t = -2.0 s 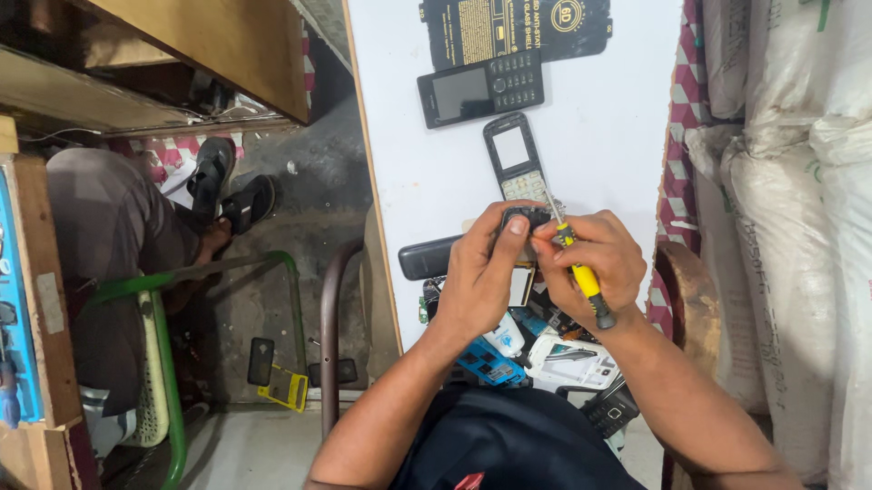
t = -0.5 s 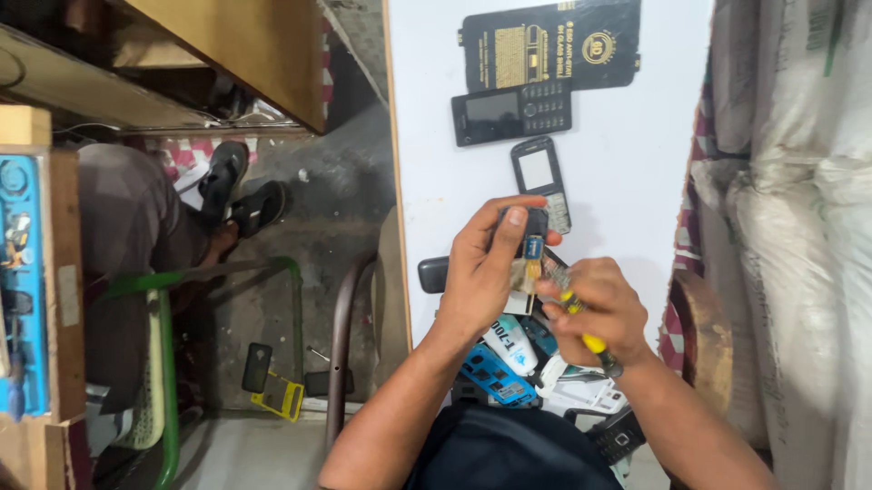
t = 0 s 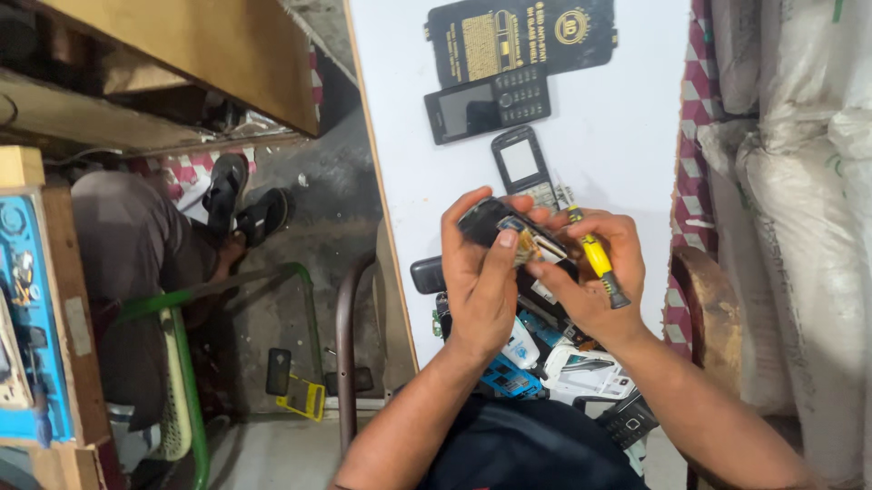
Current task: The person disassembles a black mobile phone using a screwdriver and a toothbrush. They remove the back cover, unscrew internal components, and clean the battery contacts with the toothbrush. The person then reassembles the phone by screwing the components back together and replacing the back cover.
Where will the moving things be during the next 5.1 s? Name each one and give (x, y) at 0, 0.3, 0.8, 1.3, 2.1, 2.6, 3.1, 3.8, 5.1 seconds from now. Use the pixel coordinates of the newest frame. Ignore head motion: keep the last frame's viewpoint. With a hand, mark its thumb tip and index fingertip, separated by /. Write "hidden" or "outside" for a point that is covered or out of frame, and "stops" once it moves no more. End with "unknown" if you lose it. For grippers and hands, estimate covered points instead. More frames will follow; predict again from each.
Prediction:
opened black phone with loose screen: (518, 237) (543, 226) (542, 231) (528, 226) (515, 189) stops
yellow and black screwdriver: (595, 255) (635, 231) (622, 239) (607, 229) (544, 270) (546, 272) (538, 277) (533, 277) (542, 271)
left hand: (507, 233)/(487, 189) (511, 245)/(501, 204) (517, 244)/(512, 223) (517, 238)/(523, 211) (491, 215)/(493, 182) (488, 215)/(493, 185) (487, 214)/(495, 183) (485, 213)/(493, 182) (483, 211)/(489, 179)
right hand: (540, 267)/(577, 232) (582, 230)/(615, 204) (576, 229)/(605, 212) (560, 218)/(581, 199) (526, 253)/(513, 226) (528, 250)/(518, 222) (523, 252)/(511, 223) (516, 256)/(505, 228) (524, 246)/(515, 220)

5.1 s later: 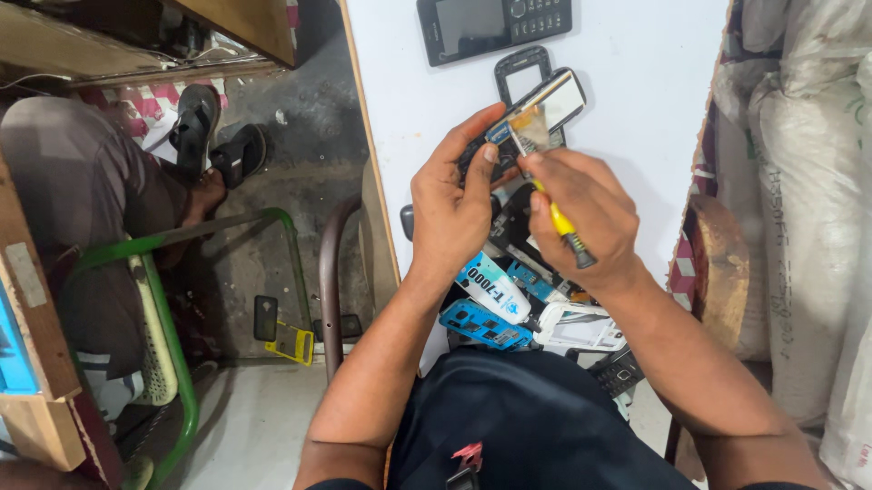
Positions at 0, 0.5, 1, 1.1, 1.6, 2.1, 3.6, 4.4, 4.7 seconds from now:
yellow and black screwdriver: (559, 216) (551, 223) (548, 228) (560, 221) (548, 230) (543, 229) (546, 233) (541, 231) (537, 237)
right hand: (539, 187)/(533, 156) (536, 199)/(528, 166) (527, 204)/(520, 175) (536, 194)/(531, 161) (529, 203)/(521, 171) (526, 204)/(519, 171) (526, 203)/(521, 173) (524, 204)/(518, 170) (518, 208)/(513, 174)

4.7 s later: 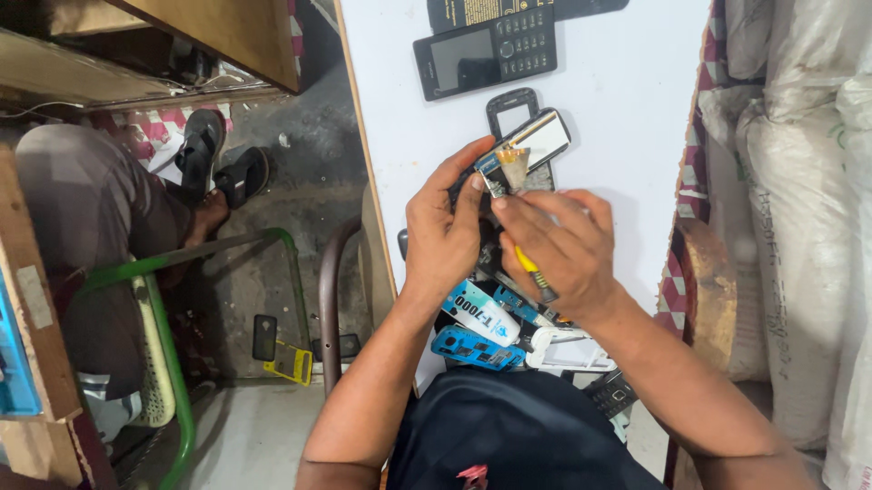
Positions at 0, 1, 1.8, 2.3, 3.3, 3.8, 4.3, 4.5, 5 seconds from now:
opened black phone with loose screen: (515, 157) (487, 142) (451, 156) (465, 165) (521, 154) (514, 154) stops
yellow and black screwdriver: (525, 257) (688, 215) (519, 258) stops
grey and white toothbrush: hidden hidden hidden hidden (544, 333) (543, 332) (574, 349) (597, 367) (585, 205)
white phone housing frame: (570, 348) (570, 348) (570, 348) (558, 350) (523, 183) stops
left hand: (480, 174)/(488, 138) (456, 168)/(459, 130) (423, 176)/(421, 143) (435, 192)/(431, 158) (483, 187)/(488, 153) (483, 177)/(488, 144) (479, 172)/(484, 139) (480, 171)/(486, 138) (484, 169)/(492, 129)
right hand: (507, 228)/(500, 196) (648, 192)/(658, 170) (572, 269)/(592, 252) (571, 344)/(577, 332) (555, 345)/(560, 331) (562, 347)/(552, 330) (602, 353)/(601, 349) (647, 367)/(652, 357) (595, 231)/(602, 208)

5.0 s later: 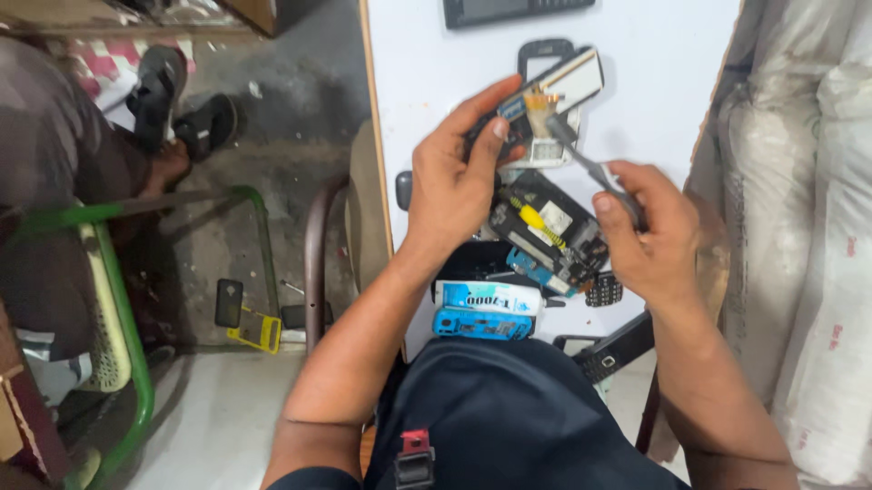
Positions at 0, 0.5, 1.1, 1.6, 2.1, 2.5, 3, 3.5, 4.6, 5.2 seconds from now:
opened black phone with loose screen: (537, 101) (540, 97) (546, 109) (519, 154) (527, 167) (536, 177) (525, 175) (532, 172) (522, 140) (522, 156)
grey and white toothbrush: (597, 171) (561, 151) (569, 166) (549, 206) (565, 201) (550, 222) (549, 213) (564, 212) (529, 186) (558, 185)
left hand: (504, 121)/(517, 77) (505, 117)/(520, 76) (506, 132)/(523, 82) (492, 172)/(501, 127) (493, 187)/(474, 115) (495, 191)/(494, 129) (491, 192)/(477, 121) (491, 189)/(478, 122) (493, 157)/(487, 100) (496, 171)/(488, 114)
right hand: (605, 198)/(614, 175) (601, 184)/(571, 158) (613, 198)/(579, 147) (587, 235)/(553, 198) (603, 226)/(572, 193) (588, 238)/(561, 207) (580, 235)/(565, 202) (586, 232)/(577, 200) (579, 203)/(551, 156) (586, 211)/(566, 171)

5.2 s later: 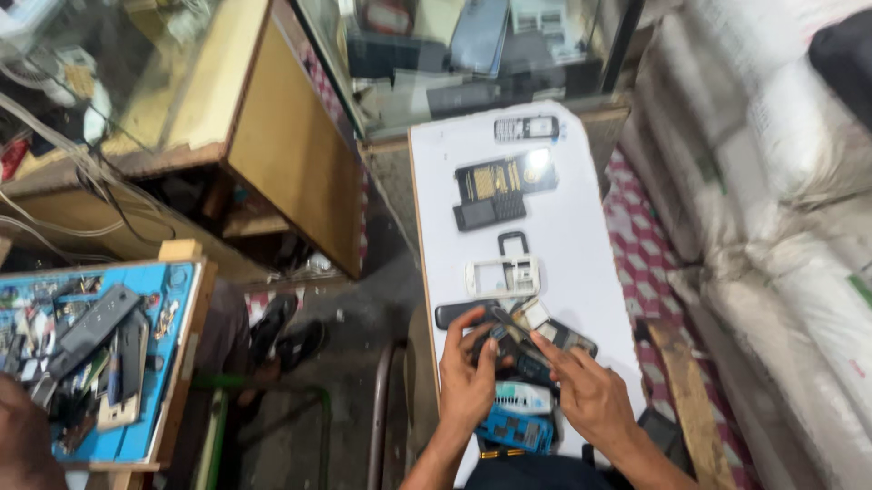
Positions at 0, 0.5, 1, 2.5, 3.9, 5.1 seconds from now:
opened black phone with loose screen: (507, 328) (511, 326) (534, 333) (540, 340) (537, 366) (526, 413)
grey and white toothbrush: (534, 346) (523, 360) (608, 310) (602, 330) (586, 356) (553, 372)
left hand: (493, 338)/(483, 306) (490, 341)/(480, 310) (501, 347)/(510, 332) (506, 342)/(505, 323) (496, 364)/(498, 342) (512, 390)/(514, 365)
right hand: (562, 366)/(533, 333) (572, 385)/(534, 353) (570, 347)/(585, 316) (569, 352)/(572, 330) (562, 375)/(568, 350) (542, 392)/(531, 369)

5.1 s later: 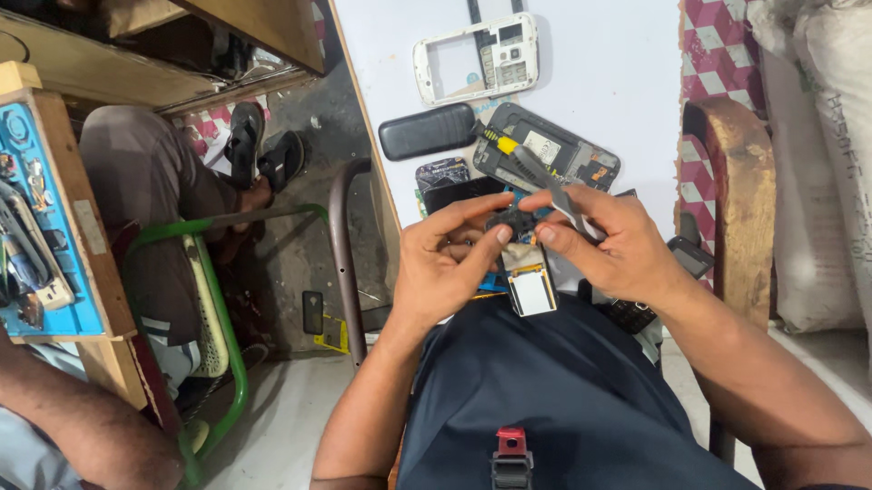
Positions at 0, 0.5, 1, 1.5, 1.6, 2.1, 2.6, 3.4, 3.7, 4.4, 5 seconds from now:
opened black phone with loose screen: (523, 259) (525, 273) (526, 280) (527, 280) (517, 270) (525, 263) (525, 254) (525, 253) (525, 250) (525, 252) (505, 245)
grey and white toothbrush: (561, 201) (558, 213) (557, 213) (552, 220) (560, 221) (562, 179) (566, 174) (578, 175) (572, 181) (571, 198) (555, 192)
left hand: (505, 235)/(507, 201) (510, 247)/(509, 222) (511, 250)/(514, 225) (512, 257)/(509, 226) (502, 248)/(496, 217) (507, 251)/(500, 221) (525, 270)/(504, 225) (521, 255)/(509, 224) (520, 255)/(509, 220) (521, 259)/(508, 230) (511, 248)/(501, 214)
right hand: (545, 231)/(531, 201) (543, 241)/(535, 217) (541, 248)/(537, 225) (540, 242)/(531, 221) (547, 246)/(528, 209) (538, 258)/(547, 218) (541, 250)/(551, 228) (551, 239)/(549, 226) (545, 237)/(542, 216) (544, 243)/(542, 219) (527, 247)/(532, 218)

